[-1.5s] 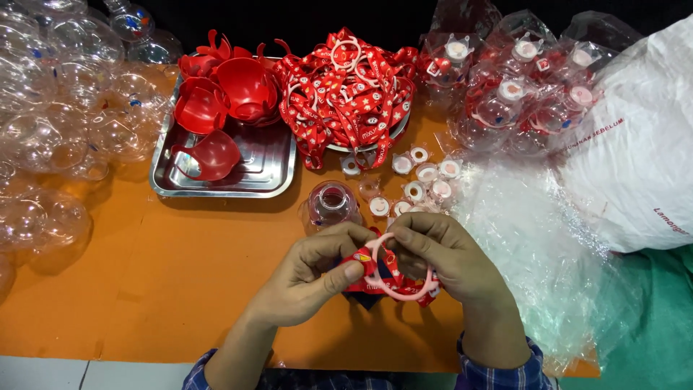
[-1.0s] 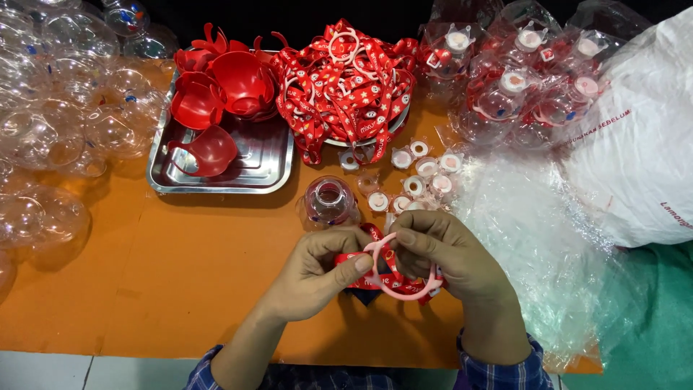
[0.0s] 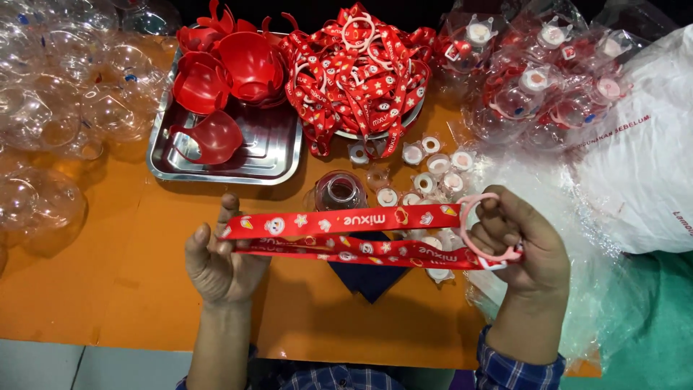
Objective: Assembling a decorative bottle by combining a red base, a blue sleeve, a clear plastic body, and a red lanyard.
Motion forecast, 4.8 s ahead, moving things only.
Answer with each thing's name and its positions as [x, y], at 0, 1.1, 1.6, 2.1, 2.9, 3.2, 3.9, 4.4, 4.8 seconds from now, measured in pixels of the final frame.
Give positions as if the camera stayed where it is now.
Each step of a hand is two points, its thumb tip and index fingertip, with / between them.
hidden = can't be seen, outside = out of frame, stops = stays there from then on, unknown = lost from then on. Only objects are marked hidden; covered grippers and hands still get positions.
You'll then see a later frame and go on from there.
red lanyard with pink ring: [374, 235] [377, 264] [379, 262] [421, 258] [439, 248] [407, 253] [382, 255] [363, 266] [378, 267]
left hand: [206, 229]/[229, 200] [358, 247]/[365, 220] [344, 238]/[361, 205] [401, 256]/[410, 221] [284, 265]/[292, 240] [288, 267]/[295, 251] [263, 263]/[267, 251] [361, 275]/[331, 194] [315, 228]/[345, 195]
right hand: [504, 195]/[488, 210] [419, 211]/[399, 217] [405, 216]/[397, 225] [477, 209]/[446, 211] [600, 190]/[565, 199] [507, 211]/[473, 218] [476, 211]/[452, 219] [399, 228]/[370, 227] [395, 276]/[390, 211]

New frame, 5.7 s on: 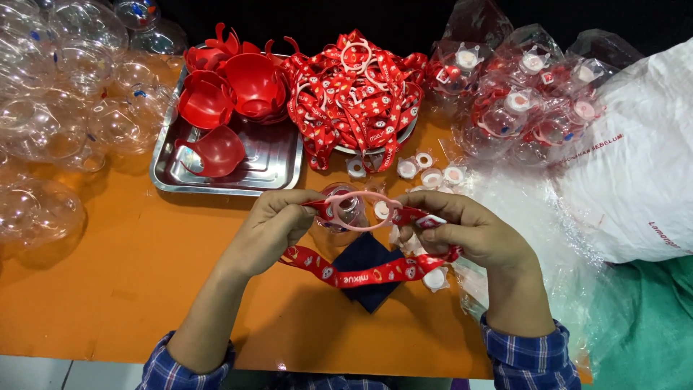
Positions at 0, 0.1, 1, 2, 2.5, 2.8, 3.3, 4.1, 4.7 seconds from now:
red lanyard with pink ring: [366, 241] [366, 243] [361, 247] [346, 261] [342, 243] [344, 247] [339, 251] [333, 258] [332, 257]
clear round bottle with red sleeve: [341, 211] [341, 211] [341, 211] [341, 211] [341, 211] [341, 211] [335, 214] [334, 221] [330, 221]
left hand: [308, 215]/[340, 205] [307, 216]/[338, 205] [309, 226]/[332, 199] [343, 227]/[340, 230] [334, 182]/[334, 198] [319, 186]/[323, 202] [312, 196]/[314, 216] [311, 214]/[304, 224] [309, 200]/[305, 226]
right hand: [425, 237]/[395, 210] [431, 239]/[396, 208] [427, 248]/[397, 203] [356, 221]/[356, 243] [353, 186]/[360, 208] [365, 195]/[359, 214] [358, 202]/[357, 228] [363, 211]/[365, 226] [362, 207]/[363, 230]

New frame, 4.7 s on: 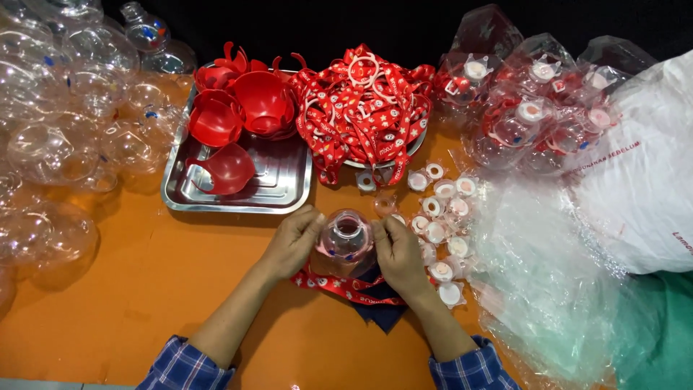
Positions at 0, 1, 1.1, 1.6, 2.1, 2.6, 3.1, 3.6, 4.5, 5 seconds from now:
red lanyard with pink ring: [346, 273] [352, 285] [353, 286] [354, 285] [350, 286] [349, 290] [336, 278] [339, 259] [338, 282] [347, 288]
clear round bottle with red sleeve: [346, 238] [348, 244] [349, 245] [355, 250] [352, 256] [355, 263] [353, 259] [357, 246] stops
left hand: [322, 216]/[318, 242] [363, 262]/[342, 215] [366, 264]/[341, 217] [356, 273]/[334, 225] [322, 239]/[322, 238] [320, 249]/[314, 252] [279, 246]/[282, 232] [257, 227]/[261, 196] [275, 241]/[272, 213] [374, 286]/[352, 221]
right hand: [376, 221]/[378, 244] [376, 227]/[378, 249] [380, 225]/[380, 249] [390, 229]/[378, 232] [387, 233]/[383, 233] [395, 230]/[391, 234] [430, 214]/[422, 222] [434, 218]/[432, 214] [399, 245]/[403, 239] [395, 243]/[395, 242]

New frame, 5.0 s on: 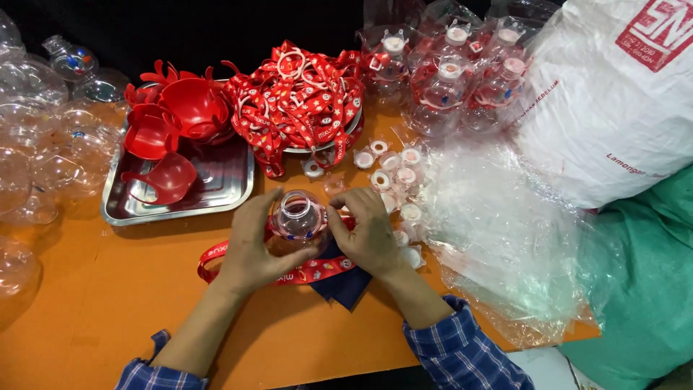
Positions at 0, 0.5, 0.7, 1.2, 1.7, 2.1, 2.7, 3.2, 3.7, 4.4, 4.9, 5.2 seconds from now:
red lanyard with pink ring: [287, 260] [304, 254] [302, 250] [298, 248] [297, 250] [295, 250] [285, 255] [281, 263] [280, 262] [277, 262] [282, 263] [283, 263]
clear round bottle with red sleeve: [298, 222] [305, 207] [306, 206] [305, 206] [303, 206] stops
clear crown cap with white insert: hidden hidden hidden [385, 199] [384, 200] [381, 191] [355, 194] [291, 190] stops
left hand: [317, 254]/[280, 191] [321, 228]/[286, 169] [317, 229]/[282, 168] [310, 228]/[284, 175] [310, 228]/[288, 178] [310, 228]/[289, 182] [315, 235]/[282, 181] [312, 232]/[287, 187] [311, 233]/[286, 187] [310, 232]/[286, 187] [318, 231]/[292, 188] [319, 229]/[290, 194]
right hand: [329, 207]/[330, 207] [365, 181]/[365, 177] [404, 169]/[404, 165] [383, 189]/[385, 186] [392, 195]/[386, 182] [385, 183]/[385, 180] [360, 183]/[354, 183] [301, 181]/[305, 181] [301, 180]/[313, 183] [283, 203]/[287, 176] [286, 208]/[291, 177] [286, 212]/[282, 159]

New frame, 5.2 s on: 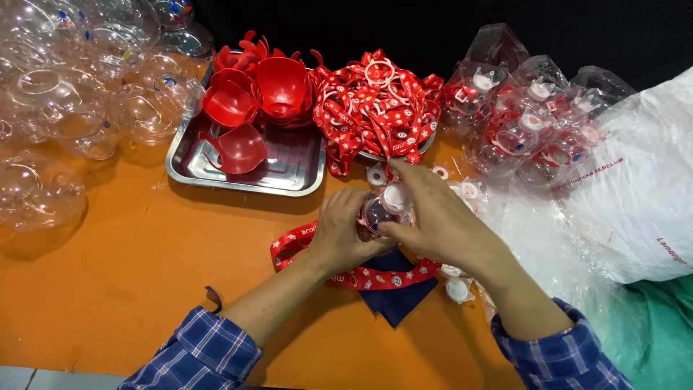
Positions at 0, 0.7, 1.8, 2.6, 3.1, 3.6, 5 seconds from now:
red lanyard with pink ring: [355, 268] [360, 267] [375, 253] [377, 243] [378, 250] [371, 253] [355, 232]
clear round bottle with red sleeve: [379, 218] [381, 218] [391, 219] [395, 235] [378, 208] [385, 208] [387, 209]
left hand: [397, 242]/[376, 200] [396, 240]/[377, 201] [391, 249]/[371, 183] [375, 243]/[375, 173] [346, 184]/[349, 217] [357, 191]/[361, 212] [289, 208]/[320, 177]
right hand: [385, 219]/[392, 166] [389, 212]/[390, 171] [394, 248]/[423, 192] [428, 255]/[412, 221] [406, 224]/[396, 228] [416, 225]/[405, 224] [429, 212]/[420, 212]

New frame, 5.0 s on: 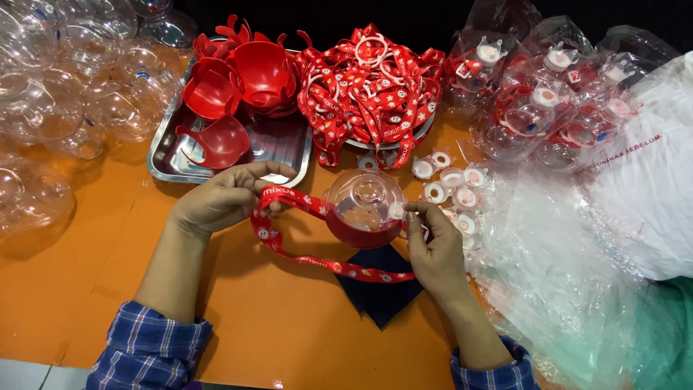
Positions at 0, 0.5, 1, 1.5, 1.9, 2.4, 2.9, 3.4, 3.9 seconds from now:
red lanyard with pink ring: [314, 238] [312, 238] [321, 245] [323, 252] [345, 250] [385, 271] stops
clear plastic bag: hidden hidden hidden hidden [571, 278] [571, 278] [580, 283] [527, 246] [478, 276]
left hand: [258, 208]/[293, 173] [265, 214]/[288, 216] [278, 239]/[273, 231] [360, 259]/[343, 166] [369, 264]/[344, 161] [333, 267]/[311, 170] [344, 328]/[331, 287] [485, 308]/[474, 256] [434, 258]/[464, 247]
right hand: [411, 211]/[402, 210] [398, 219]/[397, 215] [400, 218]/[402, 214] [400, 238]/[410, 187] [384, 257]/[425, 186] [442, 233]/[472, 203] [498, 271]/[531, 253] [475, 371]/[485, 327] outside

